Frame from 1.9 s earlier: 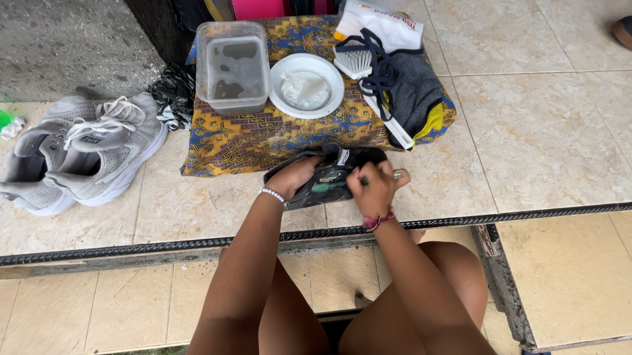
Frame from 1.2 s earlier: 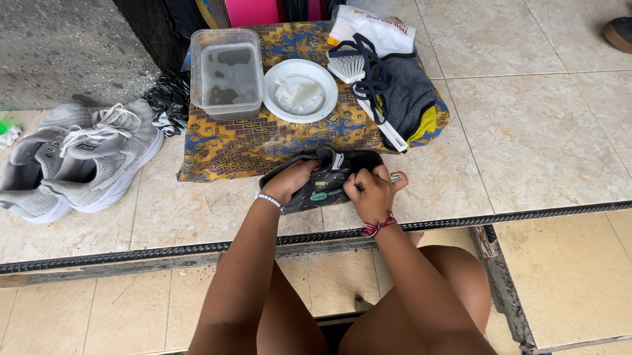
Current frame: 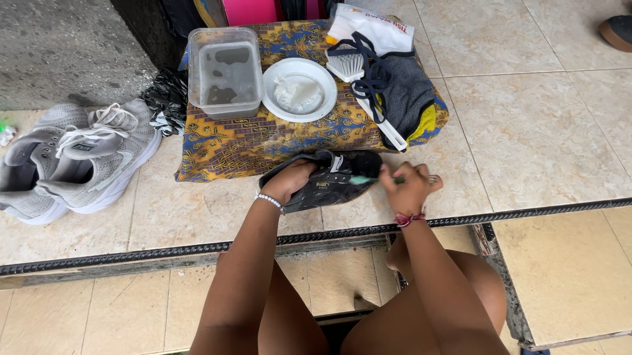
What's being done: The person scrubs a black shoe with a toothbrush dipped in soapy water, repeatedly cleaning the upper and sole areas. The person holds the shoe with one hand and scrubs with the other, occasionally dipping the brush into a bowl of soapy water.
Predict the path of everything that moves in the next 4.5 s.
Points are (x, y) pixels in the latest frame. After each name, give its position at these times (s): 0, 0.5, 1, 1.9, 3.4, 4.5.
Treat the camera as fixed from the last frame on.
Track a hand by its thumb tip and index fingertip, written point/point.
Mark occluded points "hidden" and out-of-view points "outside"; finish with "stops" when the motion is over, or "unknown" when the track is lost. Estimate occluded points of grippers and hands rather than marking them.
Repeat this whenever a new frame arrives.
black shoe with tan sole: (325, 180) (321, 178) (325, 180) (318, 182) (338, 178) (338, 187)
green toothbrush: (392, 179) (384, 172) (382, 178) (357, 178) (398, 182) (396, 180)
left hand: (315, 163)/(315, 164) (337, 152)/(324, 162) (336, 155)/(322, 166) (290, 209)/(270, 170) (295, 173)/(289, 167) (297, 187)/(292, 180)
right hand: (382, 167)/(394, 178) (381, 161)/(389, 170) (379, 165)/(387, 176) (346, 171)/(360, 183) (394, 170)/(403, 180) (395, 171)/(401, 179)

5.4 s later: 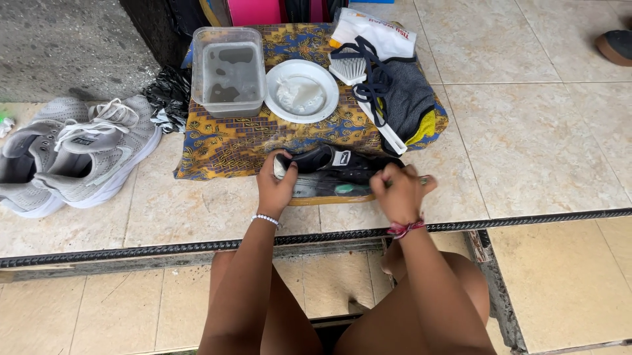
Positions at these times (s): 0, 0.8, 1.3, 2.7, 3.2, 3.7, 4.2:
green toothbrush: (378, 185) (325, 148) (280, 89) (348, 182) (358, 170) (349, 179) (362, 172)
left hand: (293, 165)/(292, 159) (304, 171)/(299, 162) (311, 182)/(301, 165) (295, 168)/(296, 165) stops
right hand: (378, 176)/(385, 182) (340, 167)/(329, 149) (289, 93)/(282, 89) (340, 169)/(354, 178) (351, 157)/(362, 168) (340, 165)/(353, 177) (349, 162)/(365, 169)

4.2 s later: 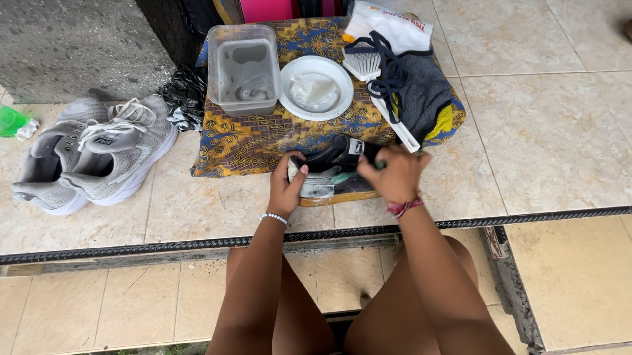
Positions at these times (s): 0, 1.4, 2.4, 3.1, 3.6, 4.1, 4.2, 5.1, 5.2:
green toothbrush: (373, 168) (336, 183) (359, 166) (361, 178) (369, 165) (352, 178) (357, 164) (349, 175) (351, 174)
right hand: (359, 158)/(376, 164) (322, 173)/(336, 185) (352, 153)/(362, 167) (351, 167)/(364, 177) (359, 152)/(370, 163) (338, 164)/(353, 175) (349, 151)/(361, 164) (335, 162)/(349, 174) (335, 160)/(351, 171)

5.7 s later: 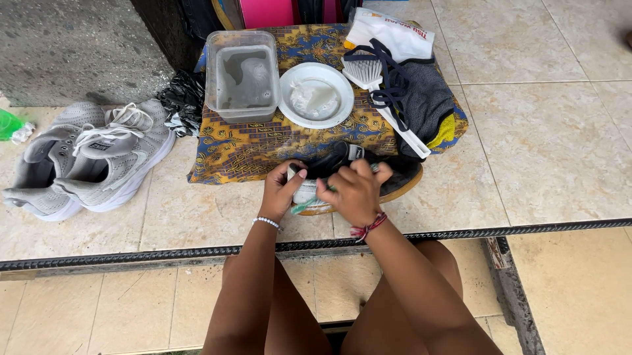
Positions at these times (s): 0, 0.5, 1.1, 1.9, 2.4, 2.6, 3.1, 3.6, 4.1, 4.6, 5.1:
green toothbrush: (333, 188) (353, 177) (360, 188) (350, 195) (335, 197) (354, 197) (376, 201) (357, 204) (342, 216) (335, 223) (348, 191)
right hand: (321, 177)/(334, 188) (342, 167)/(361, 181) (368, 204)/(363, 170) (355, 217)/(340, 181) (334, 217)/(327, 181) (358, 212)/(347, 183) (371, 219)/(371, 187) (352, 220)/(344, 188) (344, 235)/(334, 202) (336, 238)/(324, 208) (344, 206)/(335, 175)

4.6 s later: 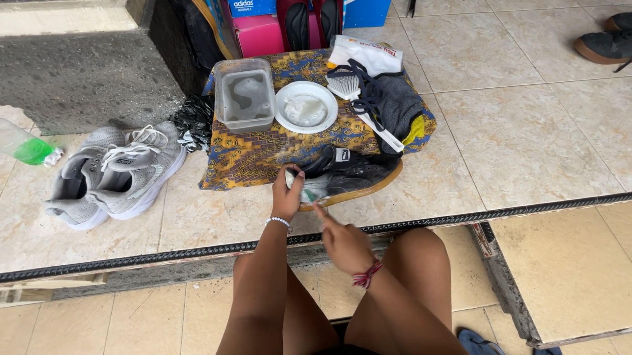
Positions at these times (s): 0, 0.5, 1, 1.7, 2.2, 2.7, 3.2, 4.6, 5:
green toothbrush: (325, 215) (334, 186) (346, 195) (319, 207) (322, 207) (339, 207) (324, 204) (348, 162) (355, 167)
right hand: (327, 228)/(315, 202) (332, 199)/(323, 173) (346, 208)/(333, 184) (324, 222)/(308, 199) (323, 225)/(311, 196) (342, 222)/(328, 194) (327, 218)/(317, 191) (333, 160)/(344, 170) (347, 161)/(355, 173)

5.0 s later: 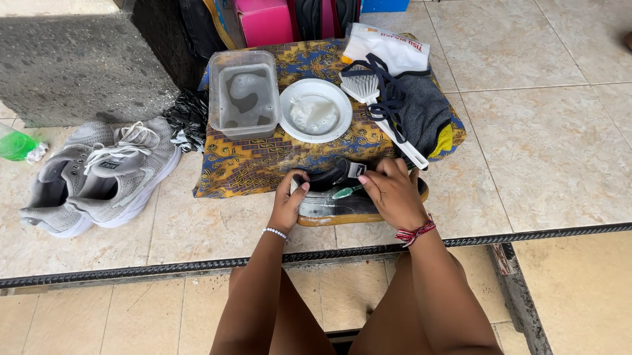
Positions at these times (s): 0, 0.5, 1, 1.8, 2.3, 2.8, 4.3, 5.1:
green toothbrush: (371, 183) (369, 184) (361, 190) (356, 191) (361, 185) (350, 197) (362, 194) (374, 168)
left hand: (307, 183)/(307, 182) (307, 185)/(309, 182) (307, 186)/(307, 183) (303, 184)/(305, 182) (306, 185)/(308, 183) (306, 184)/(308, 184) (305, 184)/(308, 183) (322, 199)/(319, 195)
right hand: (363, 178)/(371, 189) (358, 175)/(363, 185) (344, 180)/(357, 195) (345, 175)/(360, 192) (359, 173)/(369, 188) (341, 186)/(349, 202) (349, 185)/(361, 198) (373, 172)/(364, 161)

